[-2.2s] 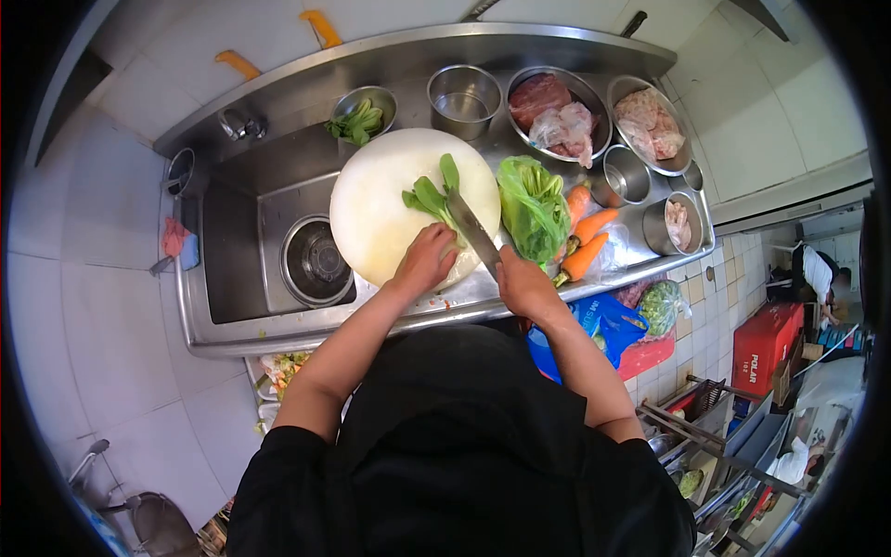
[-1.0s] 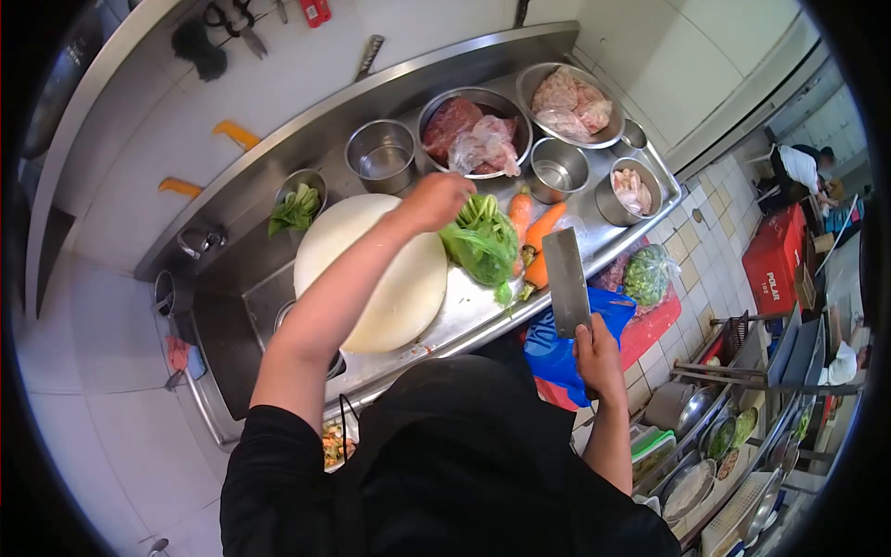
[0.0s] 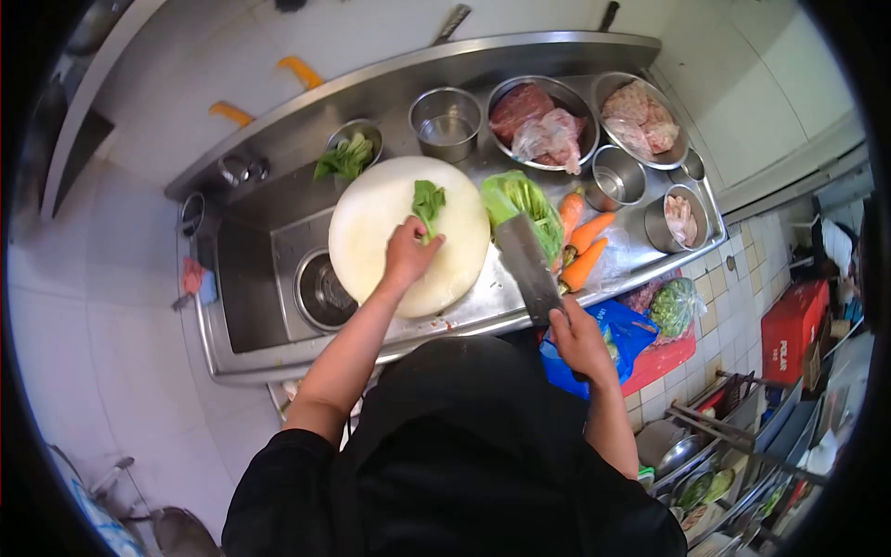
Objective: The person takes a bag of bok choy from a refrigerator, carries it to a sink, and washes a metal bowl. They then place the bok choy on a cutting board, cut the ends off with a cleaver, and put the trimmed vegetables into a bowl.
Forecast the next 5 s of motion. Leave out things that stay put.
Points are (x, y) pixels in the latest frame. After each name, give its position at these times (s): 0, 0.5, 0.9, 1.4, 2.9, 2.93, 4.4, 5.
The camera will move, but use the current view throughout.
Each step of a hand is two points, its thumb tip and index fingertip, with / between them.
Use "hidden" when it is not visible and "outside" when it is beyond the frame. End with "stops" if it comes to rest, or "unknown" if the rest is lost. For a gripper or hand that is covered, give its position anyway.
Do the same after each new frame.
steel cleaver: (528, 267) (481, 271) (471, 275) (469, 279) (579, 292) (583, 293) (613, 299) (581, 276)
green plastic bag of bok choy: (523, 212) (523, 212) (523, 212) (523, 212) (523, 212) (523, 212) (535, 233) (523, 225)
bok choy head: (427, 210) (437, 221) (429, 231) (429, 232) (379, 182) (370, 164) (346, 158) (346, 158)
bok choy head: hidden hidden hidden hidden hidden hidden (521, 210) (444, 154)
left hand: (441, 236)/(424, 229) (438, 267)/(446, 246) (443, 270)/(439, 251) (447, 270)/(440, 249) (381, 192)/(381, 171) (370, 179)/(368, 158) (508, 210)/(530, 190) (419, 171)/(411, 160)
right hand: (555, 308)/(554, 308) (509, 306)/(516, 303) (501, 312)/(509, 309) (499, 316)/(507, 312) (588, 337)/(589, 341) (591, 339)/(592, 344) (619, 342)/(619, 347) (594, 324)/(595, 328)

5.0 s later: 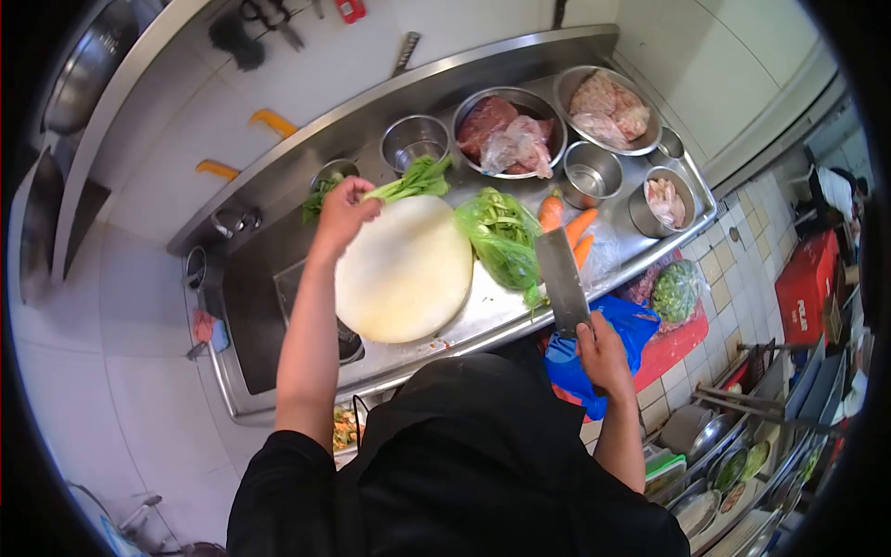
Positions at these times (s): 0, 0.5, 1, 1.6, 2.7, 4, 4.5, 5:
steel cleaver: (561, 278) (464, 288) (460, 298) (460, 301) (471, 247) (591, 281) (607, 291) (593, 295)
bok choy head: (409, 182) (420, 261) (416, 262) (416, 261) (423, 254) (329, 194) stops
left hand: (388, 203)/(380, 193) (429, 301)/(423, 283) (439, 302)/(437, 286) (441, 298)/(438, 282) (426, 284)/(436, 264) (491, 201)/(506, 195) (482, 216)/(493, 215) (480, 254)/(492, 234)
right hand: (581, 323)/(583, 328) (494, 316)/(503, 312) (493, 331)/(501, 326) (496, 334)/(503, 330) (500, 285)/(508, 278) (602, 327)/(603, 336) (614, 336)/(616, 343) (604, 338)/(604, 345)

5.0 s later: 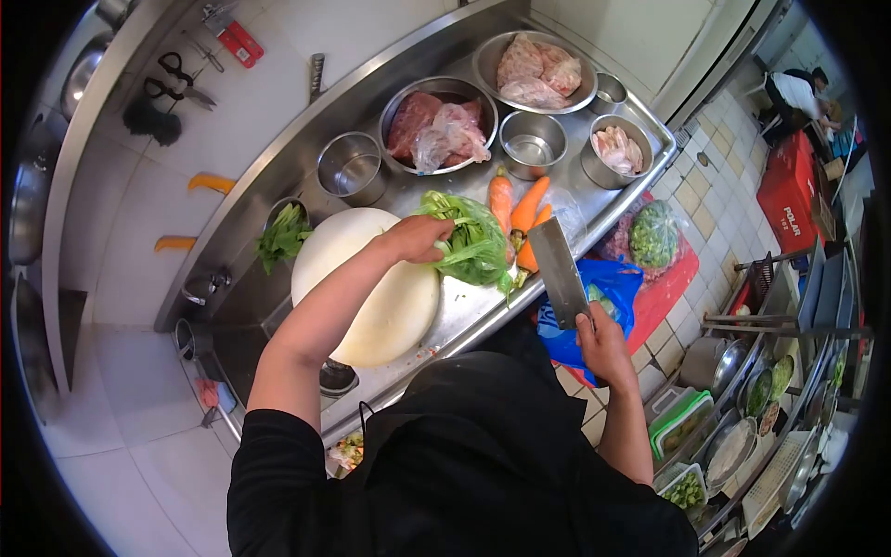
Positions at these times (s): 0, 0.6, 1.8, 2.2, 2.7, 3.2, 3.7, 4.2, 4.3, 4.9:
steel cleaver: (558, 270) (512, 264) (403, 306) (407, 307) (391, 294) (434, 258) (518, 269) (514, 286) (509, 283) (548, 262)
green plastic bag of bok choy: (469, 240) (443, 225) (443, 225) (443, 225) (443, 225) (443, 225) (443, 225) (443, 225) (443, 225) (456, 228)
bok choy head: (452, 248) (353, 202) (351, 288) (350, 289) (352, 290) (361, 279) (273, 218) (286, 226) (285, 227) (282, 235)
left hand: (436, 257)/(443, 234) (326, 227)/(321, 216) (392, 313)/(385, 298) (392, 313)/(384, 296) (398, 316)/(387, 301) (385, 292)/(376, 254) (281, 232)/(264, 211) (304, 228)/(292, 208) (302, 228)/(292, 207) (440, 227)/(436, 224)
right hand: (581, 312)/(583, 318) (543, 303)/(542, 307) (445, 328)/(454, 324) (454, 330)/(455, 324) (435, 314)/(436, 307) (468, 285)/(472, 276) (543, 307)/(549, 317) (536, 327)/(544, 334) (535, 323)/(544, 332) (573, 309)/(578, 315)

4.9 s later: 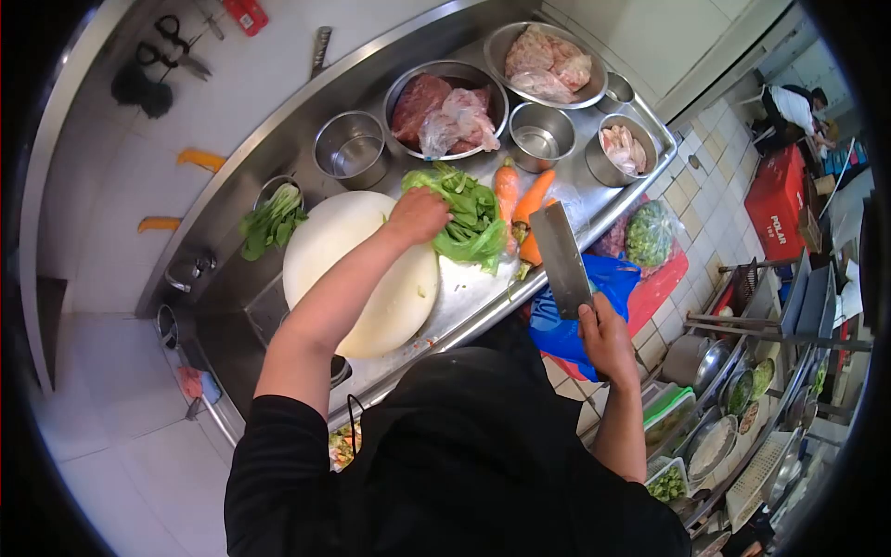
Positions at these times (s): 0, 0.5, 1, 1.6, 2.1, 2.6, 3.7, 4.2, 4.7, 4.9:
steel cleaver: (560, 258) (586, 270) (596, 258) (600, 246) (597, 241) (616, 275) (454, 281) (460, 298) (415, 292) (408, 299)
green plastic bag of bok choy: (462, 217) (458, 212) (508, 193) (492, 231) (485, 205) (476, 197) (456, 219) stops
large bok choy head: hidden hidden hidden hidden hidden hidden (348, 236) (328, 259) (353, 266) (348, 269)
left hand: (446, 215)/(441, 212) (422, 200)/(417, 191) (466, 208)/(462, 182) (445, 224)/(449, 193) (452, 192)/(442, 161) (461, 181)/(461, 157) (320, 273)/(303, 270) (322, 286)/(334, 273) (384, 296)/(370, 291) (382, 303)/(367, 290)
right hand: (584, 305)/(587, 311) (604, 312)/(607, 317) (613, 302)/(612, 306) (610, 291)/(606, 298) (604, 287)/(598, 291) (610, 322)/(609, 320) (495, 313)/(501, 311) (504, 322)/(506, 321) (456, 317)/(463, 311) (451, 325)/(459, 319)

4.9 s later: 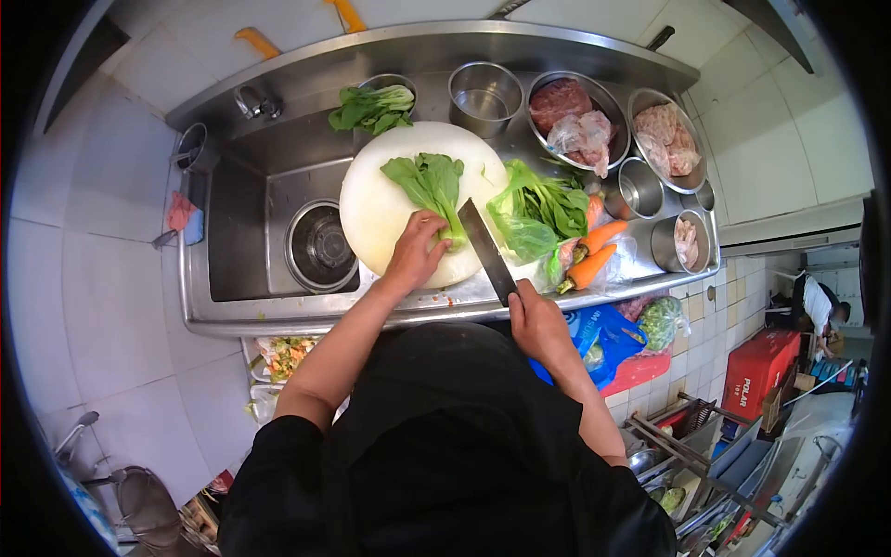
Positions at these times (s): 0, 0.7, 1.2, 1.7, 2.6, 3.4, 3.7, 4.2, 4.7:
steel cleaver: (486, 249) (472, 252) (471, 247) (482, 236) (465, 255) (462, 232) (482, 231) (520, 228) (517, 237)
large bok choy head: (434, 192) (431, 193) (430, 192) (425, 197) (430, 196) (430, 197) (414, 197) (429, 190) (419, 190)
left hand: (446, 240)/(439, 220) (453, 245)/(449, 226) (458, 242)/(453, 221) (441, 258)/(441, 237) (449, 255)/(446, 235) (447, 256)/(446, 240) (424, 262)/(423, 243) (477, 218)/(480, 192) (458, 213)/(461, 191)
right hand: (513, 293)/(519, 292) (504, 300)/(511, 298) (502, 292)/(501, 280) (505, 277)/(513, 274) (503, 296)/(504, 290) (487, 260)/(494, 254) (506, 272)/(514, 267) (536, 269)/(544, 266) (534, 281)/(541, 276)

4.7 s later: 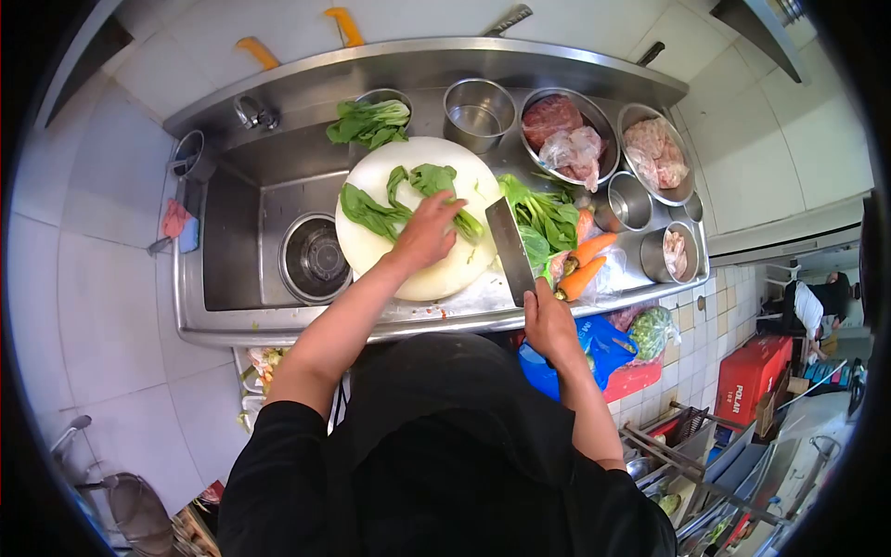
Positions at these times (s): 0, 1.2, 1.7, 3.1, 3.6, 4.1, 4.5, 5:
steel cleaver: (510, 249) (469, 257) (475, 219) (524, 269) (538, 278) (510, 287) (472, 258) (549, 265)
large bok choy head: (415, 203) (409, 213) (412, 210) (420, 191) (396, 122) (375, 123) (362, 114) (363, 112)
left hand: (452, 226)/(455, 205) (452, 258)/(449, 245) (438, 262)/(446, 246) (417, 228)/(435, 212) (404, 137)/(409, 105) (379, 97)/(383, 93) (392, 94)/(391, 94) (497, 151)/(502, 146)
right hand: (526, 292)/(533, 287) (495, 305)/(497, 296) (500, 259)/(506, 255) (538, 316)/(545, 316) (549, 328)/(554, 328) (520, 336)/(527, 332) (488, 309)/(494, 303) (541, 321)/(546, 310)

